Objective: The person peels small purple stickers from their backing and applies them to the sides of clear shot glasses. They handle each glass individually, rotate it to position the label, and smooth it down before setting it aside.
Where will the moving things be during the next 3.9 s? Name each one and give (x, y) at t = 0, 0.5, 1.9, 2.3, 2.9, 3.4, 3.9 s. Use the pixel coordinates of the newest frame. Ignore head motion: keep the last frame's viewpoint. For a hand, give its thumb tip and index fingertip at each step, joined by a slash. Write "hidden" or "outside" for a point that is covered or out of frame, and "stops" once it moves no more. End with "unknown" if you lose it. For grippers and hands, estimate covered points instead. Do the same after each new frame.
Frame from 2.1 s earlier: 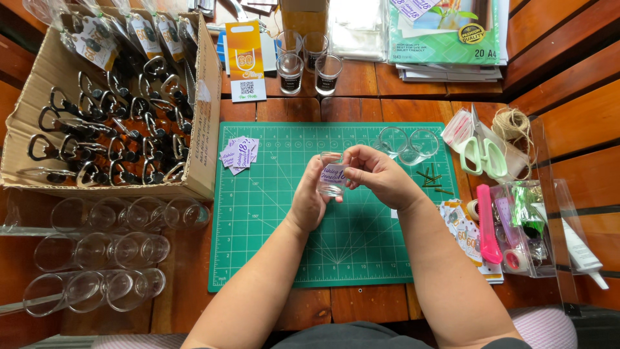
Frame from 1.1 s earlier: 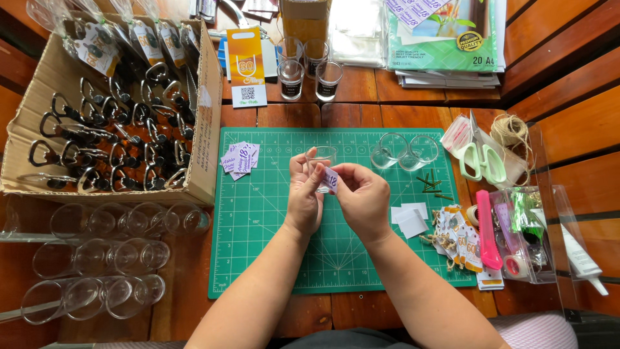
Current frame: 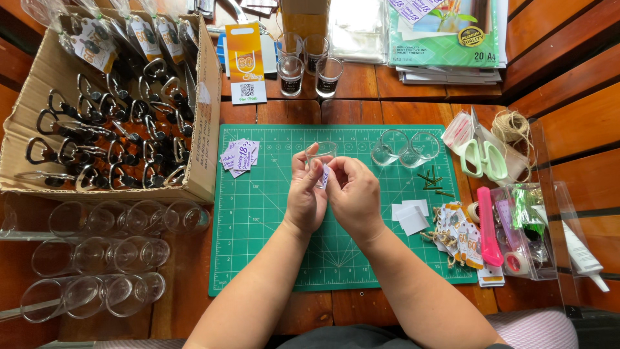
clear shot glass: (322, 162) (322, 165) (339, 172) (339, 171) (330, 166) (343, 173) (339, 179)
clear sticker with purple lettering: (324, 176) (324, 173) (349, 175) (350, 173) (356, 172) (344, 179) hidden
white sticker backing paper: hidden (338, 173) hidden hidden hidden hidden (418, 214)
left hand: (315, 162)/(313, 150) (315, 160)/(312, 150) (330, 165)/(330, 154) (317, 158)/(331, 152) (314, 158)/(322, 143) (325, 163)/(327, 147) (336, 168)/(327, 167)
right hand: (328, 167)/(327, 169) (354, 177)/(352, 184) (363, 168)/(364, 169) (363, 171)/(365, 174) (365, 174)/(368, 177) (359, 180)/(358, 180) (376, 186)/(372, 188)

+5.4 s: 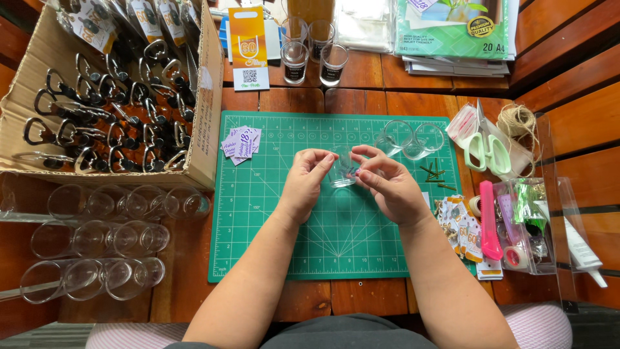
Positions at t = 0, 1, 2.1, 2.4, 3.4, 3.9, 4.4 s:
right hand: (360, 173)/(363, 175) (362, 172)/(363, 174) (362, 170)/(363, 172) (362, 161)/(363, 161) stops

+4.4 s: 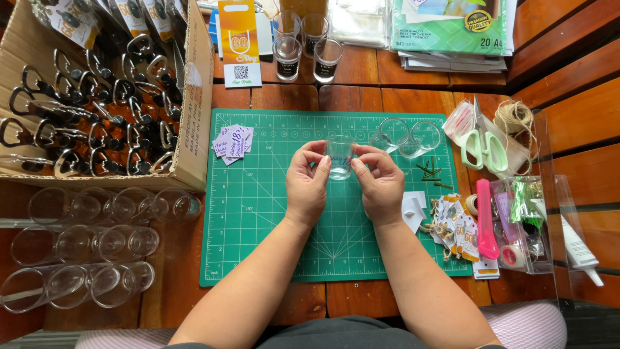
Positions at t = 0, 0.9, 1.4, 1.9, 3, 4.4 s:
left hand: (327, 156)/(324, 161) (328, 156)/(324, 160) (327, 157)/(323, 161) (328, 157)/(324, 161) (327, 155)/(324, 160) (329, 156)/(329, 128)
right hand: (352, 160)/(356, 164) (353, 160)/(356, 163) (352, 161)/(355, 165) (353, 160)/(356, 164) (352, 159)/(354, 164) (370, 155)/(359, 136)

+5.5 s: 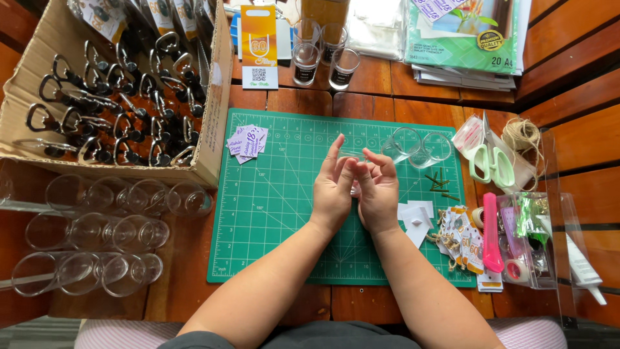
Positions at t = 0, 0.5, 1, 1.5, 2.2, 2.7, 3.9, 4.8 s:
left hand: (356, 164)/(340, 136) (333, 158)/(338, 139) (331, 160)/(329, 134) (330, 157)/(332, 134) (341, 160)/(340, 140) (320, 157)/(337, 137) (348, 163)/(336, 138) (326, 156)/(340, 144)
right hand: (360, 165)/(365, 150) (370, 164)/(368, 155) (370, 161)/(369, 144) (364, 167)/(369, 144) (367, 166)/(368, 151) (391, 159)/(368, 148) (381, 166)/(366, 147) (367, 162)/(366, 151)

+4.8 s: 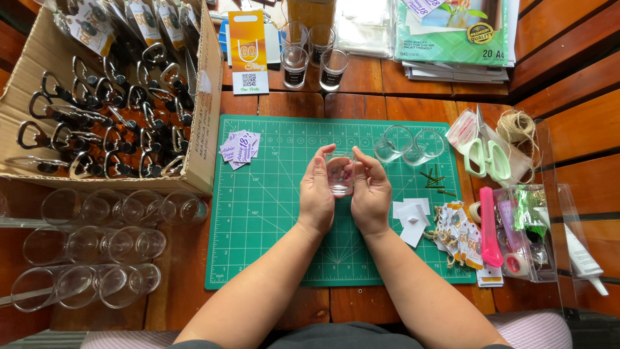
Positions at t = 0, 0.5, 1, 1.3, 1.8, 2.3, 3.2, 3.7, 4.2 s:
clear shot glass: (340, 174) (338, 170) (337, 166) (334, 165) (290, 230) (173, 248) stops
left hand: (318, 158)/(332, 145) (329, 165)/(326, 140) (314, 158)/(320, 136) (310, 156)/(313, 148) (252, 225)/(255, 221) (188, 266)/(174, 269) (289, 207)/(292, 240) (341, 233)/(339, 224) (339, 161)/(345, 164)
right hand: (359, 163)/(357, 151) (343, 172)/(356, 142) (360, 162)/(355, 141) (363, 164)/(352, 142) (371, 160)/(344, 154) (345, 173)/(342, 166) (345, 171)/(343, 165) (343, 173)/(342, 166) (353, 168)/(354, 170)

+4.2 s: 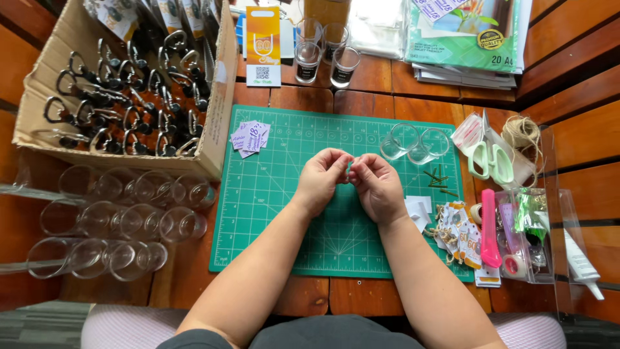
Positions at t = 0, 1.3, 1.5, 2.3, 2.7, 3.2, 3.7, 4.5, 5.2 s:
left hand: (347, 155)/(352, 158) (352, 158)/(353, 162) (354, 162)/(353, 162) (360, 168)/(363, 160) (356, 170)/(358, 162) (356, 173)/(356, 167) (351, 171)/(351, 170) (333, 161)/(344, 173) (349, 175)/(353, 177)
right hand: (360, 163)/(360, 165) (354, 166)/(356, 163) (357, 164)/(358, 166) (370, 172)/(367, 175) (364, 174)/(362, 174) (362, 177)/(362, 176) (357, 178)/(358, 177) (358, 171)/(355, 172) (350, 181)/(354, 179)

